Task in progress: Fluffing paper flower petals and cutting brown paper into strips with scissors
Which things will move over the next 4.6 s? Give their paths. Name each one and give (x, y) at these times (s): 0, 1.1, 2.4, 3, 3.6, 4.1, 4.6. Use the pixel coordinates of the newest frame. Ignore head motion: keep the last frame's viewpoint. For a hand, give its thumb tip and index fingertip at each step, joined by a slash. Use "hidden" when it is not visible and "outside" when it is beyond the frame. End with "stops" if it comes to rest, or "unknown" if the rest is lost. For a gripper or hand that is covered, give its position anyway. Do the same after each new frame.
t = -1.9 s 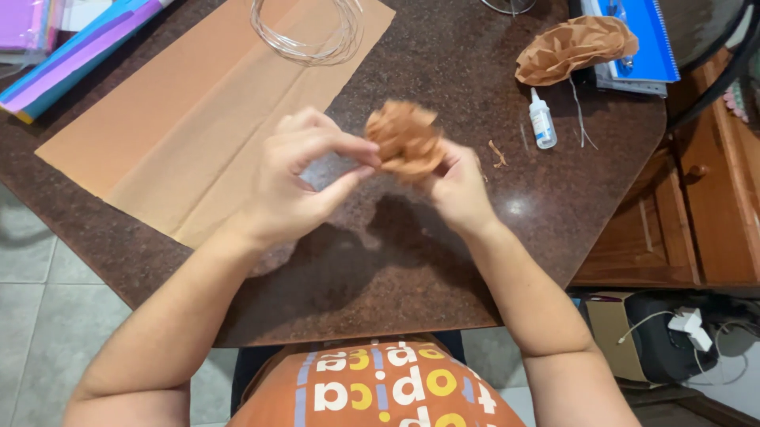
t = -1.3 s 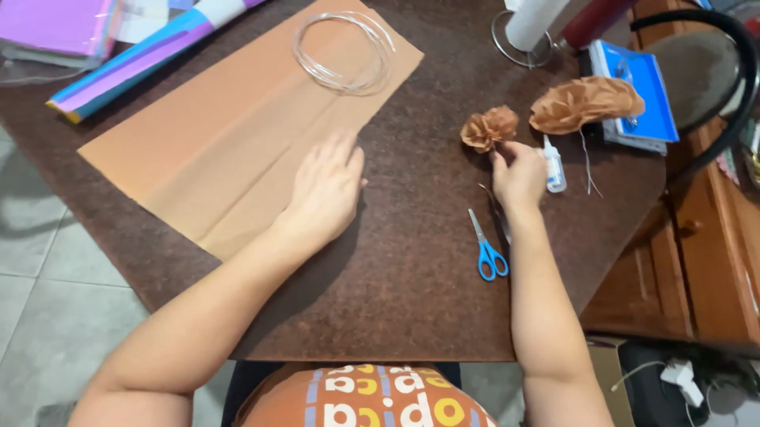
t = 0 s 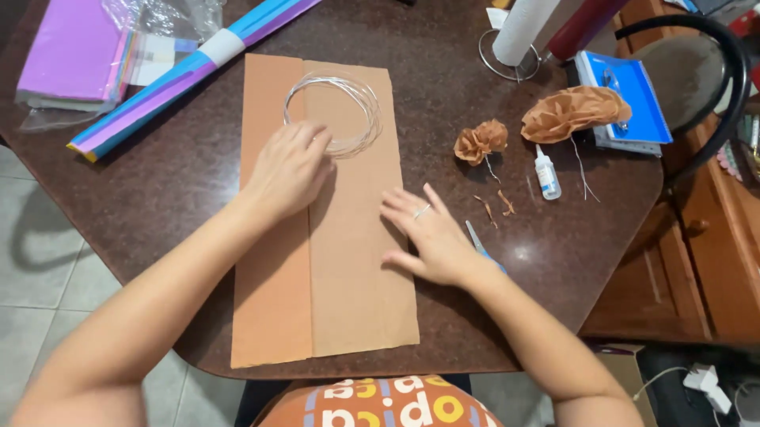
large brown paper sheet: (322, 211) (355, 185) (360, 188) (364, 185) (364, 187) (367, 193) (367, 199)
coil of silver wire: (331, 115) (284, 153) stops
blue-handled scissors: (480, 247) (487, 260) (414, 328) (413, 325) (415, 322) stops
left hand: (326, 171)/(326, 143) (352, 285)/(351, 228) (396, 303)/(383, 310) (396, 305)/(384, 312) (397, 311)/(384, 316) (401, 323)/(385, 330) (402, 334)/(387, 340)
right hand: (383, 257)/(382, 210) (494, 284)/(504, 274) (415, 340)/(414, 370) (416, 340)/(414, 367) (418, 339)/(418, 364) (418, 330)/(413, 359) (417, 331)/(414, 358)

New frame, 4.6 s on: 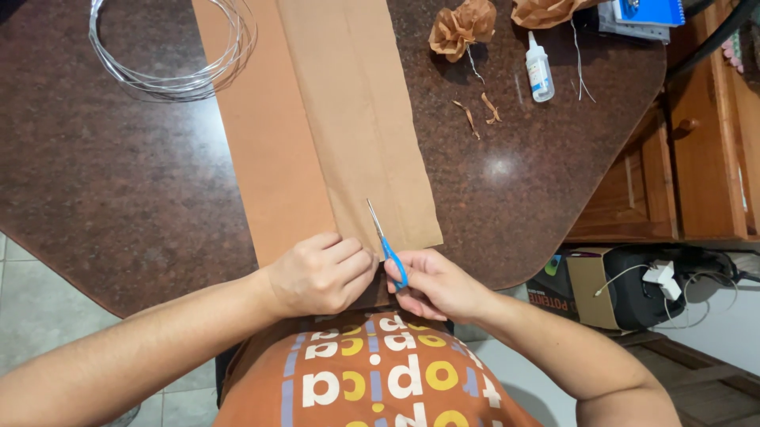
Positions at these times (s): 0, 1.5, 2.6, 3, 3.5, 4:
large brown paper sheet: (315, 107) (321, 128) (315, 130) stops
blue-handled scissors: (387, 247) (384, 224) (381, 212) (381, 213) (376, 201) (371, 183)
left hand: (372, 270)/(357, 276) (376, 292)/(363, 296) (368, 251)/(345, 160) stops
right hand: (392, 262)/(390, 289) (389, 238)/(389, 261) (383, 222)/(379, 250) (382, 228)/(381, 251) (376, 213)/(377, 238) (371, 191)/(367, 216)

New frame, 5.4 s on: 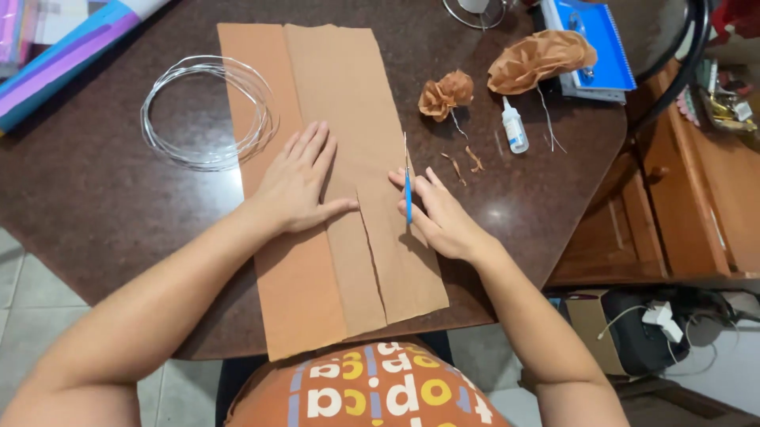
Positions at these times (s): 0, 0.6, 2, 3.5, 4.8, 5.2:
blue-handled scissors: (407, 186) (392, 213) (366, 208) (360, 184) (354, 170) (352, 159)
left hand: (358, 209)/(333, 141) (385, 285)/(395, 239) (386, 287)/(380, 251) (386, 288)/(392, 242) (385, 288)/(399, 240) (384, 290)/(400, 238)
right hand: (394, 202)/(399, 202) (396, 203)/(403, 251) (364, 214)/(368, 239) (358, 193)/(358, 217) (349, 175)/(350, 198) (348, 167)/(351, 190)

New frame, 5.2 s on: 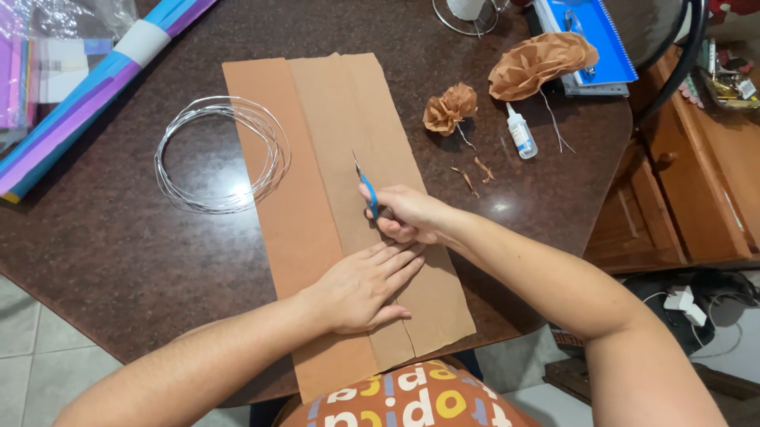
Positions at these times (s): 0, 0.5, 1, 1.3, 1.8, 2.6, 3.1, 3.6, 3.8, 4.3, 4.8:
blue-handled scissors: (365, 184) (363, 177) (361, 171) (361, 163) (358, 158) (355, 146) (354, 141) (356, 138) (354, 134) (352, 128) (350, 122)
right hand: (362, 192)/(366, 215) (359, 185)/(364, 207) (357, 178)/(362, 199) (355, 169)/(360, 193) (351, 159)/(360, 189) (348, 145)/(360, 175) (348, 138)/(359, 170) (348, 134)/(359, 165) (346, 134)/(358, 161) (344, 125)/(356, 155) (342, 122)/(355, 151)

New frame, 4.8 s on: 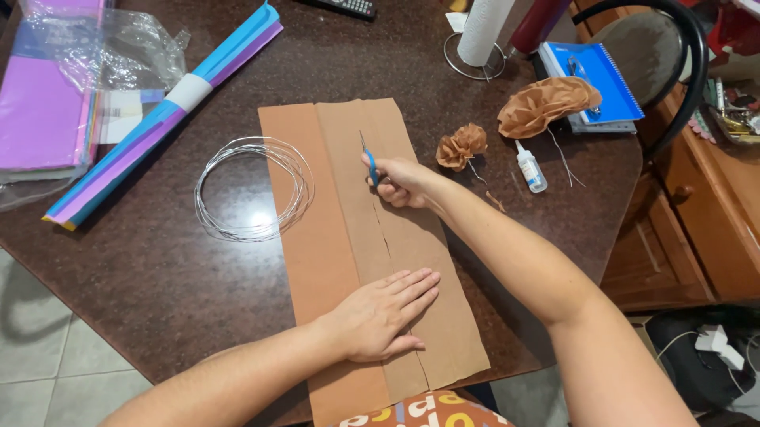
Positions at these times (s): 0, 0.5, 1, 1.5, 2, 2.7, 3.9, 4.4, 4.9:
large brown paper sheet: (360, 253) (360, 253) (360, 253) (360, 253) (360, 253) (360, 253) (283, 228) (285, 222) (285, 222)
blue-handled scissors: (369, 158) (365, 153) (365, 149) (362, 141) (362, 134) (361, 122) (468, 282) (507, 292) (502, 279)
left hand: (425, 346)/(437, 290) (426, 350)/(437, 293) (426, 352)/(437, 294) (426, 352)/(437, 295) (428, 355)/(440, 296) (428, 357)/(439, 299) (344, 278)/(344, 218) (418, 363)/(420, 326) (411, 396)/(420, 390)
right hand: (362, 157)/(374, 183) (360, 151)/(372, 177) (358, 145)/(371, 170) (354, 136)/(367, 160) (355, 130)/(365, 154) (351, 115)/(366, 140) (463, 295)/(473, 287) (500, 302)/(510, 302) (507, 292)/(518, 289)

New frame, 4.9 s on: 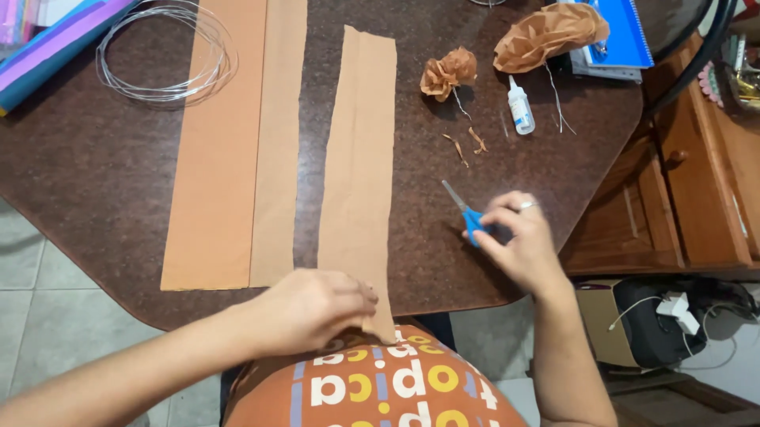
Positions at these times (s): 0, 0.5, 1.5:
blue-handled scissors: (468, 216) (477, 213) (499, 205)
brown paper strip: (357, 184) (375, 205) (359, 137)
left hand: (358, 319)/(368, 314) (391, 192)/(390, 205) (355, 186)/(330, 196)
right hand: (473, 232)/(484, 229) (445, 242)/(437, 204) (384, 114)/(388, 124)

